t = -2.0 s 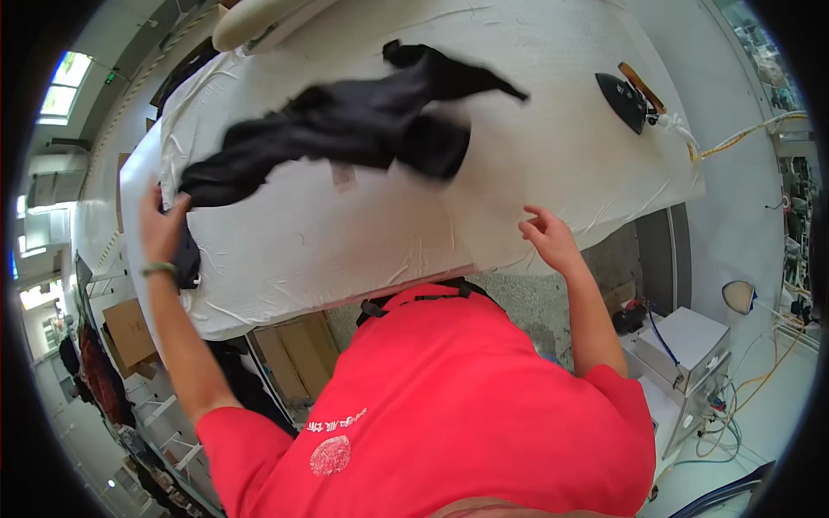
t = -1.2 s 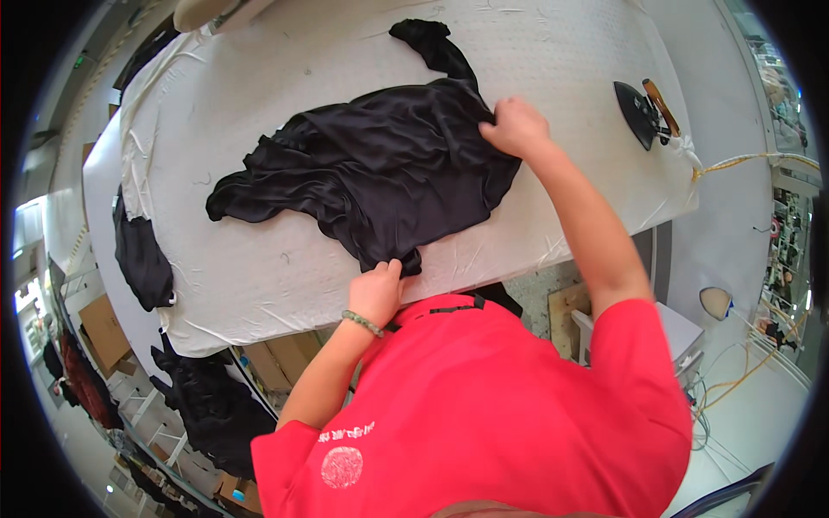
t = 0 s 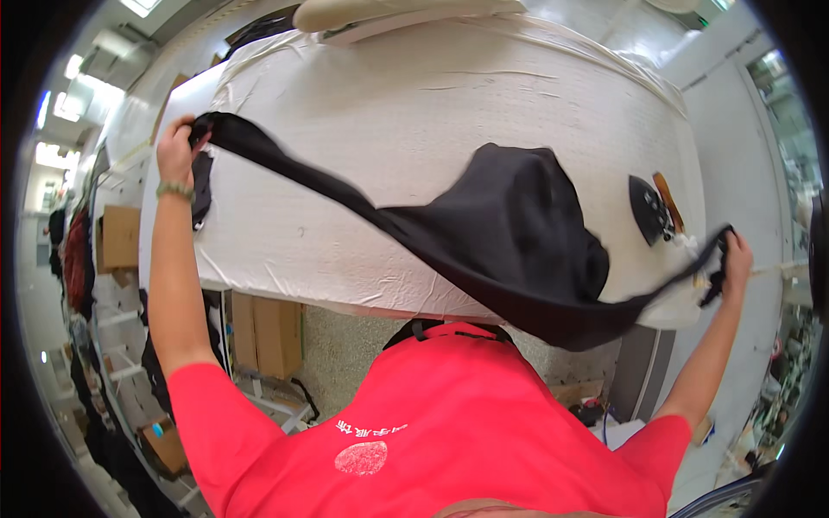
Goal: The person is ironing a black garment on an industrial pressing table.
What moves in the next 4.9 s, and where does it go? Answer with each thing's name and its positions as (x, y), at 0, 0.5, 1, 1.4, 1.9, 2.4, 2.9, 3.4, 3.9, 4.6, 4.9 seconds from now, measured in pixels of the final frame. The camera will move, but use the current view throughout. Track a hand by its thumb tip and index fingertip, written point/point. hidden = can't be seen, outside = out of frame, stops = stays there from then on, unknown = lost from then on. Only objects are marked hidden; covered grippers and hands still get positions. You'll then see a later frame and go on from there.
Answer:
black long-sleeved blouse: (512, 240) (384, 90) (372, 159) (388, 161) (375, 141) (364, 156) (377, 177) (368, 196) (389, 204) (399, 81) (387, 169)
left hand: (174, 128)/(180, 115) (109, 220)/(112, 212) (371, 197)/(384, 206) (325, 144)/(327, 164) (403, 180)/(393, 172) (328, 207)/(327, 201) (342, 231)/(336, 225) (358, 302)/(346, 297) (291, 216)/(306, 213) (199, 106)/(211, 98) (323, 259)/(321, 258)
right hand: (738, 234)/(737, 235) (700, 229)/(690, 232) (651, 270)/(647, 270) (647, 304)/(642, 305) (608, 266)/(608, 268) (627, 238)/(625, 240) (612, 231)/(611, 232) (604, 256)/(613, 259) (690, 291)/(686, 288) (673, 174)/(678, 171) (607, 238)/(613, 230)

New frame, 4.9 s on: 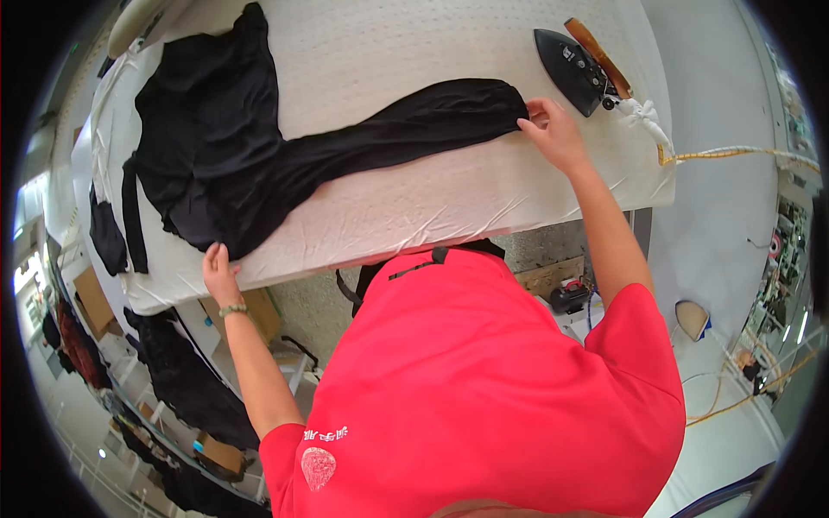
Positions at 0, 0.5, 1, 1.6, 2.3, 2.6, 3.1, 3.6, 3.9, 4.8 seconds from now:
black long-sleeved blouse: (227, 136) (218, 159) (230, 165) (248, 182) (119, 151) (243, 159) (248, 168) (248, 155) (236, 146) (231, 133)
left hand: (216, 247)/(217, 244) (173, 270)/(180, 270) (183, 272)/(189, 273) (223, 261)/(227, 265) (86, 167)/(93, 161) (203, 223)/(202, 231) (216, 261)/(215, 267) (233, 218)/(221, 197) (300, 163)/(307, 148) (292, 159)/(286, 153)
right hand: (520, 115)/(527, 104) (553, 83)/(541, 74) (573, 69)/(555, 50) (539, 142)/(537, 121) outside (543, 118)/(551, 110) (560, 151)/(559, 143) (544, 140)/(548, 143) (524, 151)/(527, 142) (530, 145)/(533, 140)

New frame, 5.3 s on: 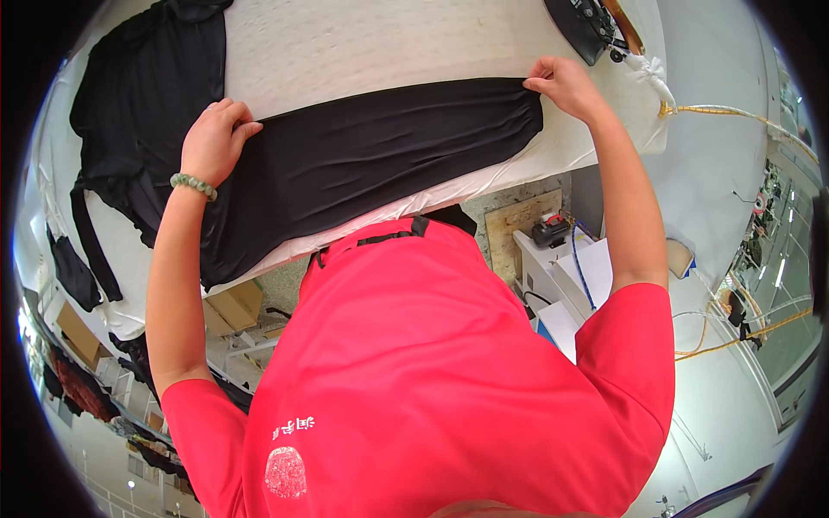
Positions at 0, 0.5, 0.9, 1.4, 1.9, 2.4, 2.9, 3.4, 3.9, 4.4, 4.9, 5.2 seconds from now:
black long-sleeved blouse: (168, 117) (173, 119) (165, 139) (215, 155) (265, 167) (275, 158) (274, 157) (293, 169) (293, 169) (293, 169) (303, 176) (260, 173)
steam iron with wooden handle: (588, 23) (588, 23) (588, 23) (588, 23) (588, 23) (588, 23) (588, 23) (571, 14) (463, 38) (474, 47) (461, 56) (448, 54)
left hand: (253, 124)/(242, 124) (252, 125)/(240, 126) (246, 124)/(236, 125) (309, 104)/(310, 94) (491, 112)/(494, 84) (501, 109)/(504, 83) (510, 108)/(510, 82) (520, 105)/(524, 75) (526, 106)/(527, 76) (526, 106)/(526, 79) (266, 125)/(261, 108) (240, 123)/(234, 117)
right hand: (529, 83)/(537, 82) (524, 79)/(529, 77) (520, 79)/(527, 77) (512, 76)/(521, 77) (517, 77)/(520, 71) (517, 72)/(519, 67) (519, 72)/(520, 71) (586, 1)/outside (486, 21)/outside (506, 36)/(469, 26) (492, 41)/(451, 25) (480, 44)/(445, 22)

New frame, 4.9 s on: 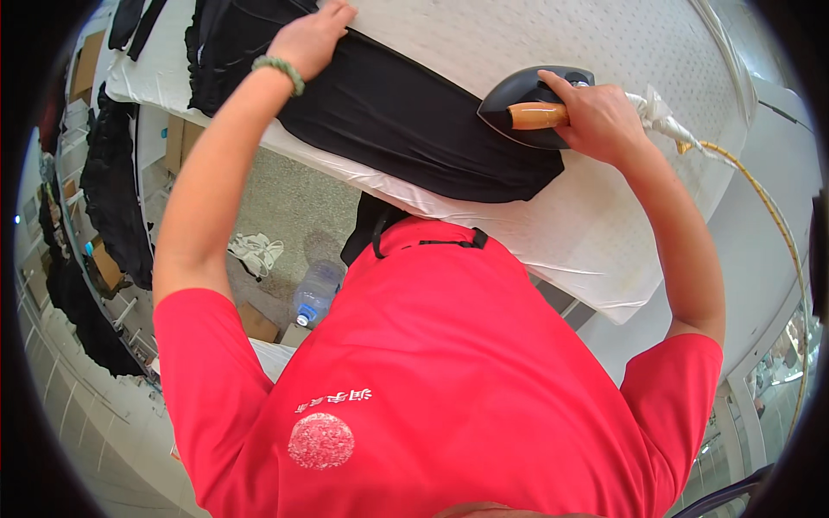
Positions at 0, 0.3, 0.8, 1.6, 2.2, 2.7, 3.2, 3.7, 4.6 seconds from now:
black long-sleeved blouse: (330, 84) (306, 55) (299, 35) (303, 22) (317, 29) (326, 26) hidden (366, 31) (357, 34)
steam iron with wooden handle: (534, 107) (525, 97) (486, 43) outside (547, 15) (627, 70) stops
left hand: (346, 26)/(356, 11) (332, 9)/(334, 1) outside (198, 62)/(194, 52) (203, 85)/(207, 82) (196, 56)/(201, 57) unknown
right hand: (568, 118)/(549, 78) (556, 111)/(547, 72) (518, 54)/(523, 24) outside (571, 10)/(594, 10) (618, 196)/(634, 210) unknown

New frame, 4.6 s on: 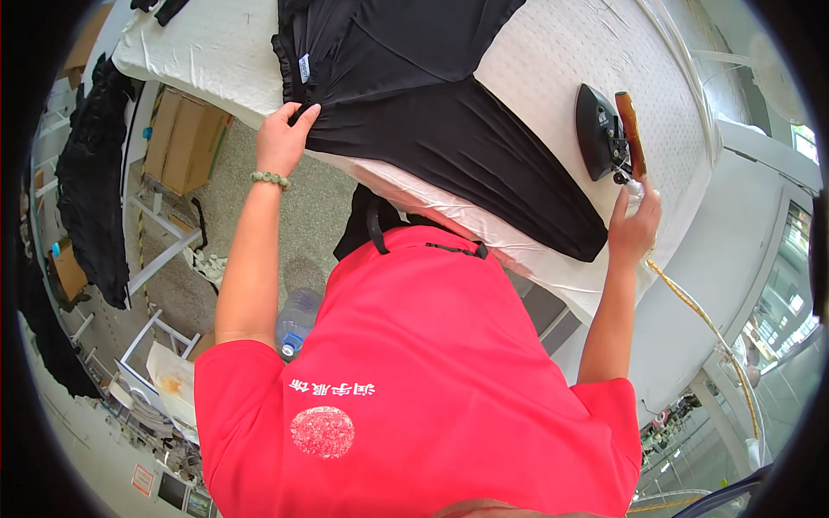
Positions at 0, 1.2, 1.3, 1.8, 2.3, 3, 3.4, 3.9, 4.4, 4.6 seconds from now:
black long-sleeved blouse: (408, 71) (405, 55) (393, 60) (389, 108) (395, 87) (395, 60) (396, 4) (397, 0) (424, 5) (430, 4)
steam iron with wooden handle: (606, 132) (385, 101) (423, 85) (370, 40) (456, 87) (419, 121) (562, 157) (629, 187) stops
left hand: (316, 107)/(304, 117) (314, 117)/(306, 130) (312, 118)/(305, 131) (311, 122)/(306, 135) (307, 128)/(305, 138) (294, 121)/(291, 132) (279, 115)/(271, 134) (273, 64)/(275, 71) (263, 17)/(268, 13) (202, 66)/(206, 57)
right hand: (622, 190)/(640, 183) (411, 115)/(426, 93) (437, 87)/(462, 69) (393, 36)/(413, 25) (470, 96)/(496, 82) (444, 154)/(456, 121) (564, 157)/(581, 159) (590, 198)/(602, 195) (563, 229)/(566, 227) (601, 206)/(605, 205)

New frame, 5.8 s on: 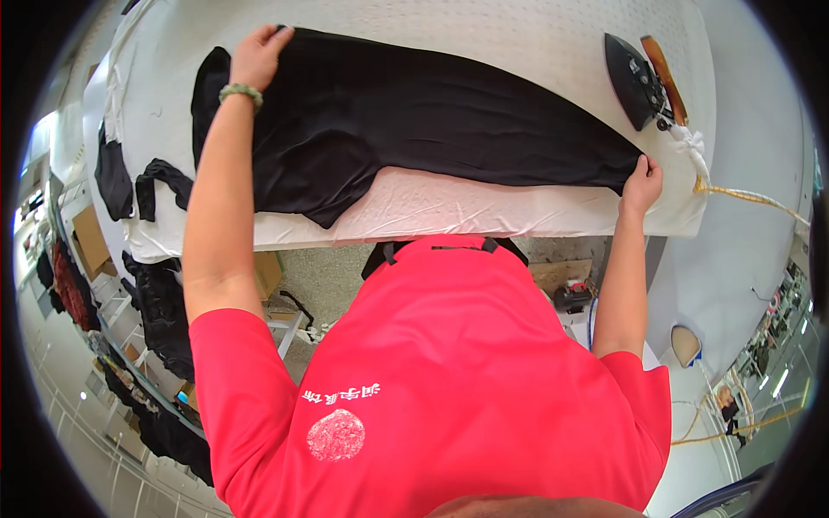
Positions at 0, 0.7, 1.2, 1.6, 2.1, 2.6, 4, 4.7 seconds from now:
black long-sleeved blouse: (363, 123) (380, 107) (366, 105) (347, 107) (315, 97) (334, 56) (287, 115) (300, 194)
steam iron with wooden handle: (640, 82) (640, 82) (642, 83) (500, 90) (406, 102) (340, 120) (420, 71) (631, 62)
left hand: (295, 33)/(286, 36) outside/(332, 4) (333, 14)/(321, 14) (337, 12)/(333, 12) outside/(331, 4) outside/(331, 2) (217, 88)/(239, 80) (273, 277)/(274, 273)
right hand: (642, 154)/(644, 155) (647, 164)/(653, 164) (658, 89)/(674, 82) (530, 98)/(531, 61) (440, 121)/(424, 81) (374, 132)/(364, 99) (450, 68)/(465, 32) (574, 113)/(578, 81)

